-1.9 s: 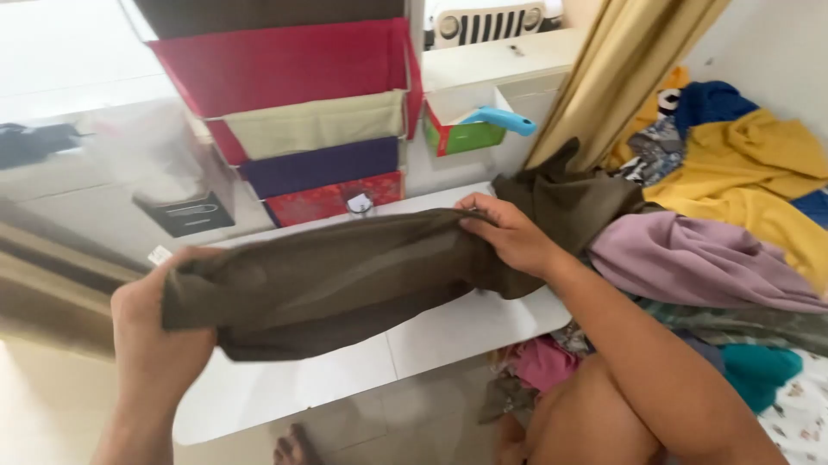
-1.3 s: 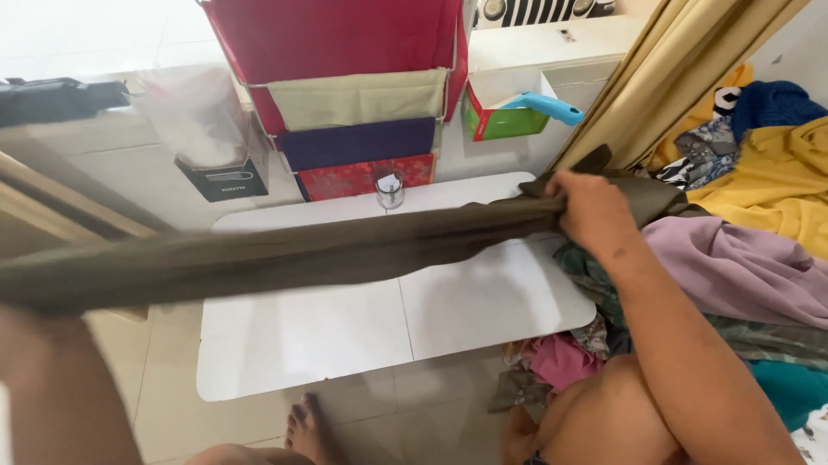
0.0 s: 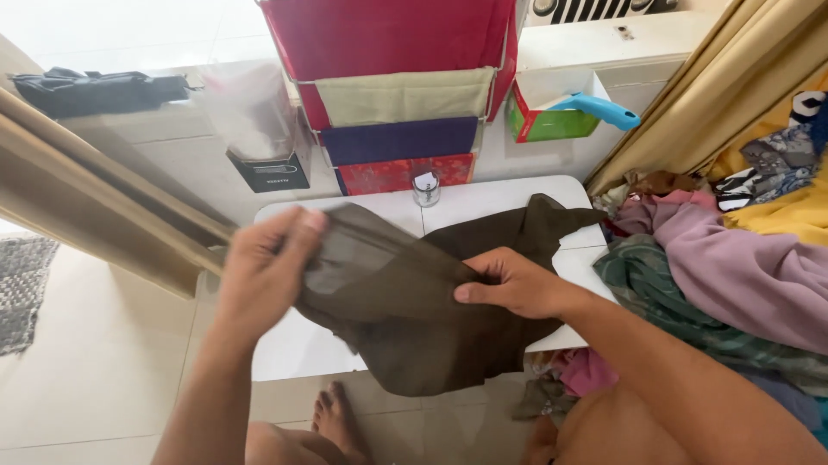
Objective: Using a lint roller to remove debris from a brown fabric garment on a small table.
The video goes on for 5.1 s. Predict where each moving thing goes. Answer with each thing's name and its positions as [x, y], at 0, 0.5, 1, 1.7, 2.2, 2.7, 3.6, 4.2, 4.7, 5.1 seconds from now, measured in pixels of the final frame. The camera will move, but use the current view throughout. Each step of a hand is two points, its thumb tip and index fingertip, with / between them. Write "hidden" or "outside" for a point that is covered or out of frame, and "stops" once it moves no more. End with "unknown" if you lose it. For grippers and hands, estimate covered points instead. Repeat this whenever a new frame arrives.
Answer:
olive brown fabric garment: [424, 305] [392, 293] [444, 302] [396, 272] [424, 327] [441, 305] [450, 315] [445, 322] stops
left hand: [316, 216]/[315, 257] [222, 252]/[202, 244] [414, 265]/[387, 239] [156, 205]/[135, 211] [276, 224]/[298, 208] [399, 249]/[403, 251] [422, 273]/[431, 285] [424, 254]/[431, 266] [430, 269]/[443, 277] [453, 287]/[453, 278]
right hand: [457, 295]/[448, 296] [531, 239]/[512, 235] [483, 287]/[470, 283] [557, 220]/[557, 219] [487, 347]/[477, 342] [480, 311]/[465, 289] [466, 287]/[468, 279] [466, 307]/[462, 299] [461, 285]/[478, 289] [456, 298]/[462, 278]

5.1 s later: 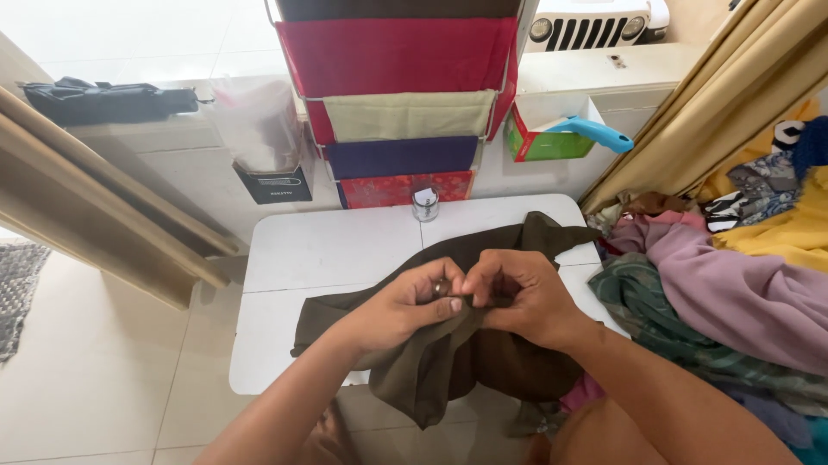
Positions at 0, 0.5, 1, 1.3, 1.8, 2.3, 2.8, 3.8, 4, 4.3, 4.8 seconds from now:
olive brown fabric garment: [450, 338] [471, 343] [482, 314] [480, 307] [480, 290] [506, 296] [512, 304] [457, 298] [465, 306] [478, 305] [443, 305]
left hand: [460, 306]/[460, 297] [481, 308]/[446, 282] [434, 282]/[436, 272] [386, 258]/[395, 255] [360, 275]/[371, 251] [270, 331]/[291, 309] [301, 400]/[323, 417] [169, 312]/[172, 310] [222, 337]/[191, 359] [261, 359]/[233, 376] [87, 379]/[92, 392]
right hand: [463, 317]/[469, 297] [477, 275]/[485, 265] [551, 213]/[570, 208] [560, 205]/[584, 203] [636, 173]/[661, 175] [680, 161]/[704, 170] [680, 175]/[700, 184] [647, 170]/[656, 173] [639, 173]/[649, 174] [637, 171]/[644, 172] [618, 175]/[626, 178]

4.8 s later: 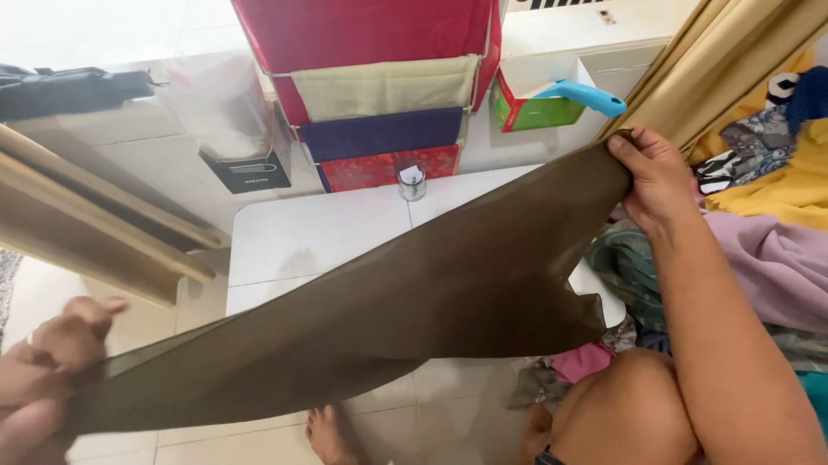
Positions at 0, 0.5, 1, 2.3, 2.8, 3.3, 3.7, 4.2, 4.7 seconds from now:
olive brown fabric garment: [433, 291] [448, 311] [450, 305] [396, 298] [314, 324] [318, 329] [432, 317] [380, 293] [343, 304]
left hand: [51, 401]/[60, 413] [404, 301]/[366, 227] [401, 266]/[417, 269] [229, 210]/[225, 202] outside/[17, 264] unknown
right hand: [611, 140]/[619, 142] [443, 268]/[437, 259] [431, 255]/[431, 255] [410, 295]/[411, 301] [470, 266]/[487, 269] [491, 226]/[488, 239] [430, 252]/[440, 281] [450, 293]/[448, 287] [437, 242]/[439, 257]

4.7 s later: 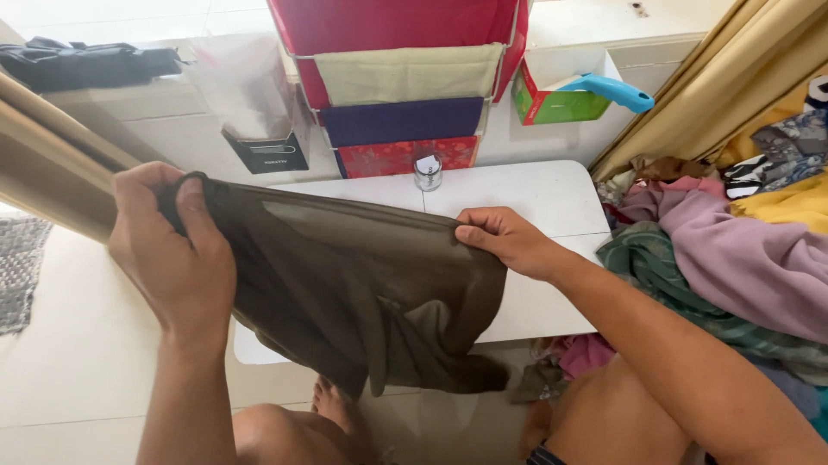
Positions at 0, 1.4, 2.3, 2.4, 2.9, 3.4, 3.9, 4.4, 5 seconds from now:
olive brown fabric garment: [362, 287] [328, 294] [297, 276] [319, 269] [381, 267] [373, 273] [374, 276] [376, 278] [375, 283]
left hand: [187, 185]/[183, 179] [206, 180]/[205, 179] unknown
right hand: [457, 232]/[458, 247] [385, 325]/[415, 324] [540, 211]/[571, 230] [539, 191]/[568, 217] [485, 260]/[496, 250] [434, 297]/[442, 293] [467, 274]/[466, 271] [442, 365]/[443, 361] [486, 229]/[489, 224]

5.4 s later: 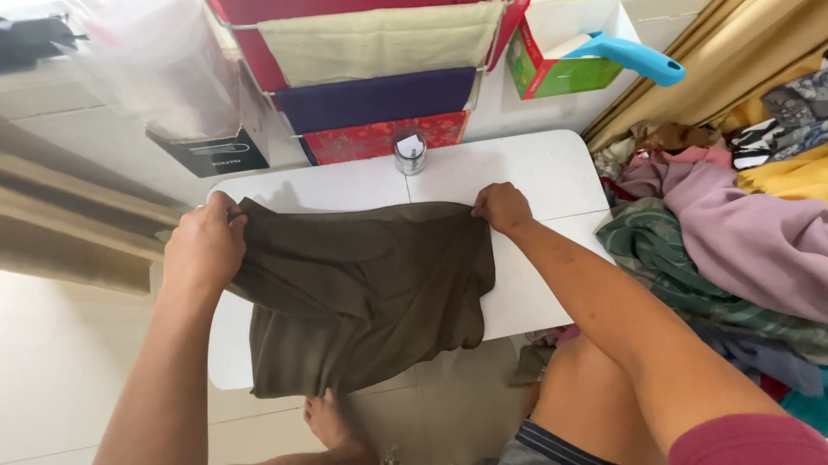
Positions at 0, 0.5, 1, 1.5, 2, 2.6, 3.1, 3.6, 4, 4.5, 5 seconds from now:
olive brown fabric garment: [360, 287] [353, 288] [345, 288] [480, 267] [470, 298] [429, 322] [413, 306] [408, 304] [401, 299] [395, 318] [363, 341]
left hand: [239, 222]/[231, 218] [156, 198]/[144, 199] [19, 146]/[37, 162] [262, 139]/[264, 143] [279, 168]/[272, 183] [401, 276]/[401, 285] [429, 297]/[426, 306] [439, 308]/[432, 310] [440, 320]/[421, 312] [433, 421]/[419, 422] outside
right hand: [475, 210]/[478, 206] [551, 238]/[555, 233] [621, 207]/[610, 198] [744, 127]/[740, 127] [687, 146]/[694, 147] [473, 271]/[467, 261] [448, 281]/[441, 290] [435, 291]/[431, 301] [475, 237]/[426, 307] [450, 285]/[428, 295] [405, 386]/[380, 373]

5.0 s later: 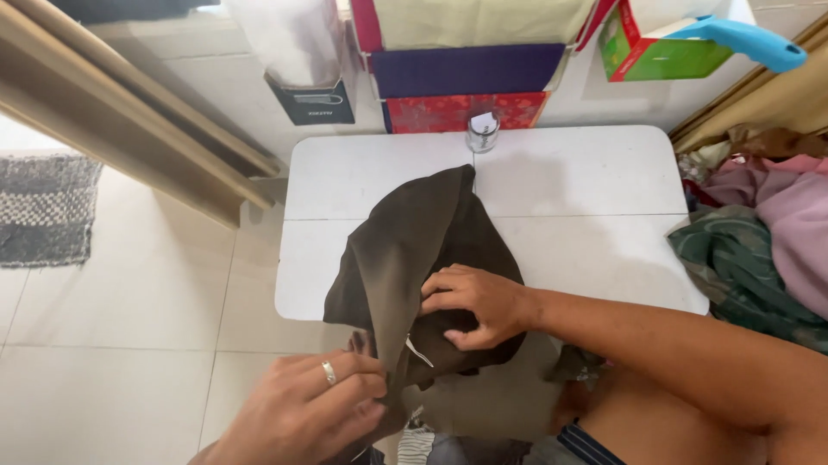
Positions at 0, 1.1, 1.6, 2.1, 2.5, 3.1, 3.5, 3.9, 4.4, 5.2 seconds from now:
olive brown fabric garment: [414, 278] [408, 282] [407, 281] [396, 298] [387, 301] [365, 299] [334, 295] [317, 280] [412, 293] [413, 328]
left hand: [388, 394]/[375, 396] [317, 389]/[305, 389] [312, 403]/[295, 407] [242, 413]/[230, 433] [199, 374]/[192, 373] [146, 339]/[140, 332] [70, 319]/[61, 320] [6, 286]/[21, 265] [69, 159]/[73, 158] [131, 153]/[133, 153]
right hand: [444, 333]/[422, 316] [453, 343]/[444, 344] [445, 321]/[432, 313] [478, 269]/[459, 244] [465, 224]/[460, 227] [496, 191]/[479, 193] [491, 202]/[484, 202] [541, 230]/[548, 222] [751, 310]/[768, 294] outside

